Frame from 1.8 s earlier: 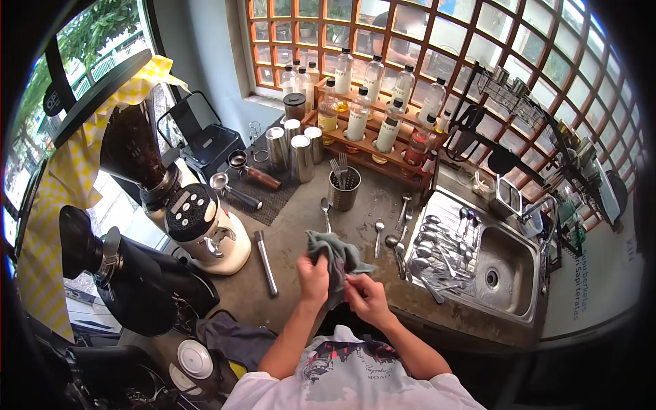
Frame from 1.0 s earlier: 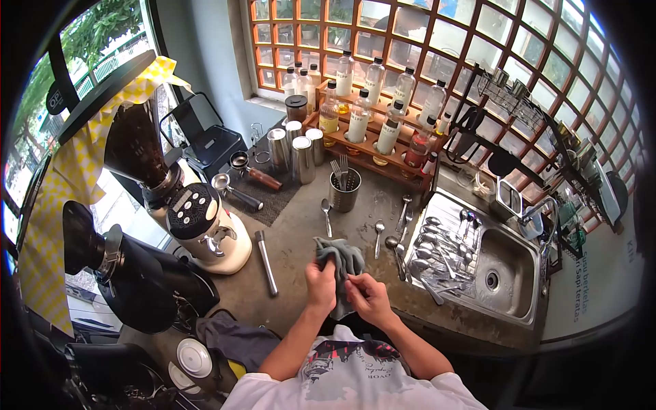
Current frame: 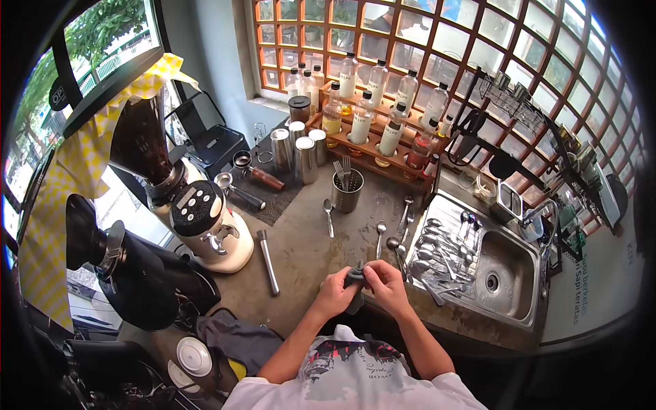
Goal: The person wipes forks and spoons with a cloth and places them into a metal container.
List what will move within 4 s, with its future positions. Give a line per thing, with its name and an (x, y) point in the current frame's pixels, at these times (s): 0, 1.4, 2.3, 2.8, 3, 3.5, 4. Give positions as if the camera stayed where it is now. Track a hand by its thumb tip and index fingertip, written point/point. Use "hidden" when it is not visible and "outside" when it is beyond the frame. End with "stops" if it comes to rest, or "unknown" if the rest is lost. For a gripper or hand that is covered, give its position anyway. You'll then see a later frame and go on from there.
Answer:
grey-green cloth: (354, 285) (358, 290) (359, 289) stops
metal fork: (362, 266) (396, 270) (384, 272) (398, 266) (378, 273) stops
left hand: (360, 279)/(362, 277) (367, 289)/(364, 286) (366, 285)/(362, 283) (364, 287)/(360, 284) (370, 288)/(365, 285) stops
right hand: (363, 271)/(363, 271) (407, 256)/(403, 260) (388, 264)/(386, 266) (409, 256)/(406, 257) (385, 269)/(383, 270) (388, 265)/(384, 269) (387, 262)/(383, 264)

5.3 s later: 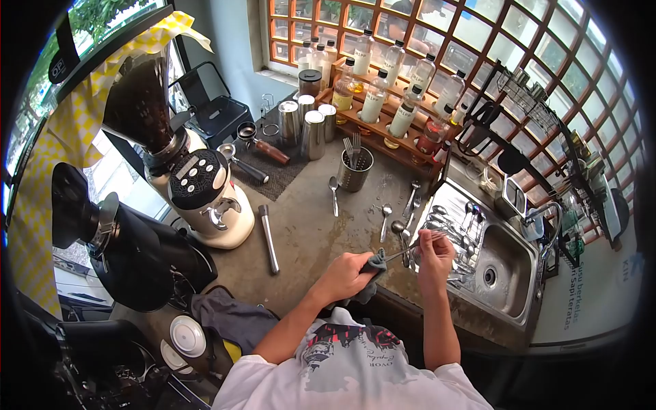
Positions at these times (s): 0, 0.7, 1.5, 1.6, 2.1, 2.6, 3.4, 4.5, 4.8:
grey-green cloth: (369, 276) (371, 274) (371, 268) (361, 260) (343, 240) (340, 239) (354, 245) stops
metal fork: (406, 250) (398, 251) (386, 235) (384, 244) (333, 232) (329, 237) (346, 241) (358, 275) (357, 268)
left hand: (377, 269)/(371, 266) (379, 269)/(373, 264) (372, 250)/(375, 253) (354, 236)/(362, 237) (326, 226)/(338, 221) (322, 226)/(333, 219) (334, 231)/(346, 228) (341, 231)/(345, 231) (346, 229)/(350, 233)
right hand: (425, 233)/(417, 235) (404, 241)/(401, 245) (398, 238)/(394, 242) (387, 248)/(389, 251) (357, 272)/(364, 269) (349, 287)/(351, 281) (360, 267)/(360, 275) (361, 280)/(357, 282) (361, 279)/(354, 278)

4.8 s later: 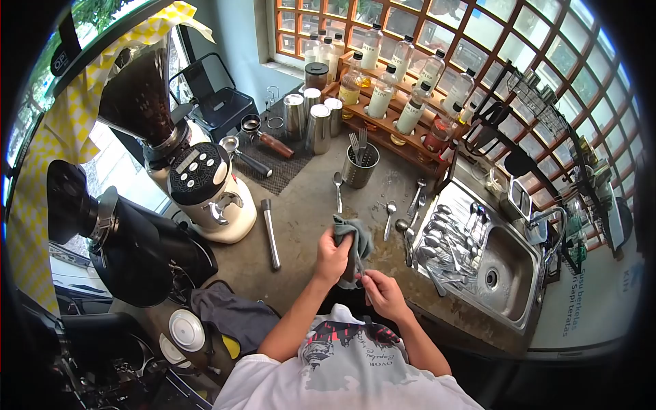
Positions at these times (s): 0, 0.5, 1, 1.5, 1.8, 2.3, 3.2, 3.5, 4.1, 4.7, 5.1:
grey-green cloth: (354, 244) (350, 246) (350, 249) (347, 250) (347, 237) (326, 242) (329, 250) stops
metal fork: (360, 268) (356, 268) (357, 269) (358, 274) (360, 270) (371, 267) (400, 185) (390, 150) (365, 143) stops
left hand: (350, 228)/(354, 232) (348, 233)/(349, 230) (348, 236)/(349, 230) (352, 236)/(350, 234) (348, 225)/(349, 223) (317, 203)/(310, 204) (327, 223)/(318, 212) stops
right hand: (363, 279)/(356, 277) (359, 280)/(353, 278) (358, 283)/(354, 281) (358, 287)/(356, 283) (365, 282)/(361, 283) (377, 279)/(371, 281) (390, 191)/(391, 186) (382, 153)/(383, 150) (365, 149)/(366, 150) (390, 202)/(396, 200) (398, 209)/(402, 206)

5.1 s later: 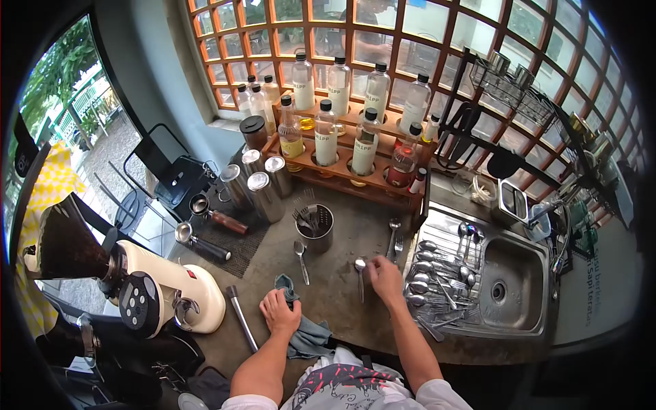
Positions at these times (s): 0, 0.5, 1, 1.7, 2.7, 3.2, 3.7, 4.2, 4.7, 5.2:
grey-green cloth: (304, 328) (305, 329) (306, 329) (305, 330) (305, 329) (303, 330) (311, 319) (369, 314) (367, 316) (350, 305)
metal fork: (397, 253) hidden hidden (398, 246) (400, 245) (376, 287) (366, 293) (356, 299) (361, 309) (365, 319)
right hand: (370, 268)/(374, 261) (382, 253)/(389, 244) (388, 257)/(384, 252) (387, 252)/(388, 246) (399, 250)/(406, 243) (386, 292)/(383, 282) (375, 309)/(376, 292) (370, 323)/(364, 321) (374, 329)/(373, 326) (379, 332)/(377, 332)

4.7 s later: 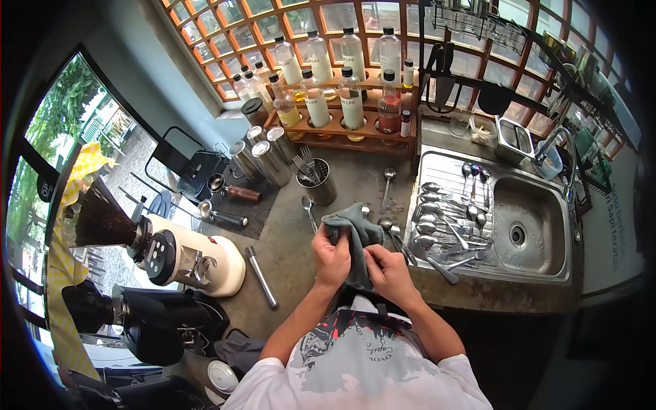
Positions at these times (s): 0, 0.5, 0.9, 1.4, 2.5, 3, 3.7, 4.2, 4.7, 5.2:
grey-green cloth: (355, 241) (341, 235) (294, 224) (360, 263) (386, 277) (388, 272) (370, 278) (365, 263) (338, 266) (336, 268)
metal fork: (359, 244) (363, 253) (378, 236) (342, 231) (416, 256) (403, 254) (401, 255) (383, 241) (374, 227) (354, 257)
left hand: (346, 227)/(349, 223) (312, 215)/(312, 210) (289, 226)/(287, 212) (339, 225)/(350, 230) (386, 273)/(385, 270) (386, 266)/(382, 264) (379, 270)/(371, 267) (371, 254)/(365, 253) (349, 232)/(343, 228) (338, 240)/(334, 230)
right hand: (364, 255)/(364, 253) (370, 259)/(371, 260) (386, 254)/(379, 256) (383, 263)/(380, 257) (446, 241)/(445, 241) (411, 254)/(411, 255) (433, 244)/(432, 244) (395, 238)/(394, 239) (394, 233)/(393, 236) (369, 276)/(371, 279)

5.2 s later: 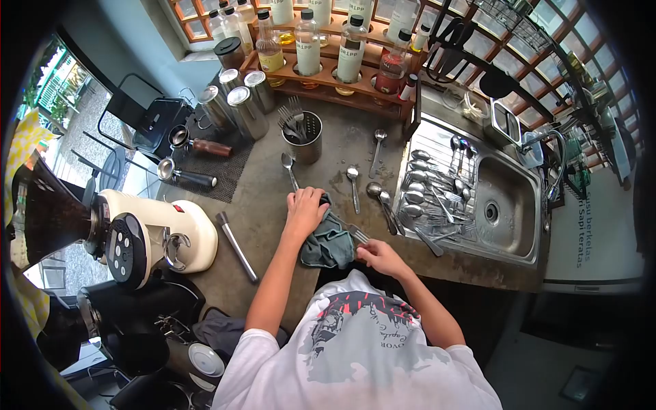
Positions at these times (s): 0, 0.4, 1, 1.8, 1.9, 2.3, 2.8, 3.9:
metal fork: (346, 227) (344, 230) (332, 251) (332, 251) (332, 251) hidden hidden hidden
left hand: (327, 206)/(322, 194) (306, 204)/(300, 190) (407, 208)/(403, 199) (439, 203)/(435, 204) (440, 210)/(437, 210) (422, 254)/(429, 241) (407, 268)/(411, 259) (436, 225)/(437, 222)
right hand: (360, 247)/(359, 249) (347, 248)/(352, 249) (266, 335)/(264, 320) (314, 367)/(315, 353) (344, 388)/(339, 367) (455, 391)/outside outside (504, 386)/outside

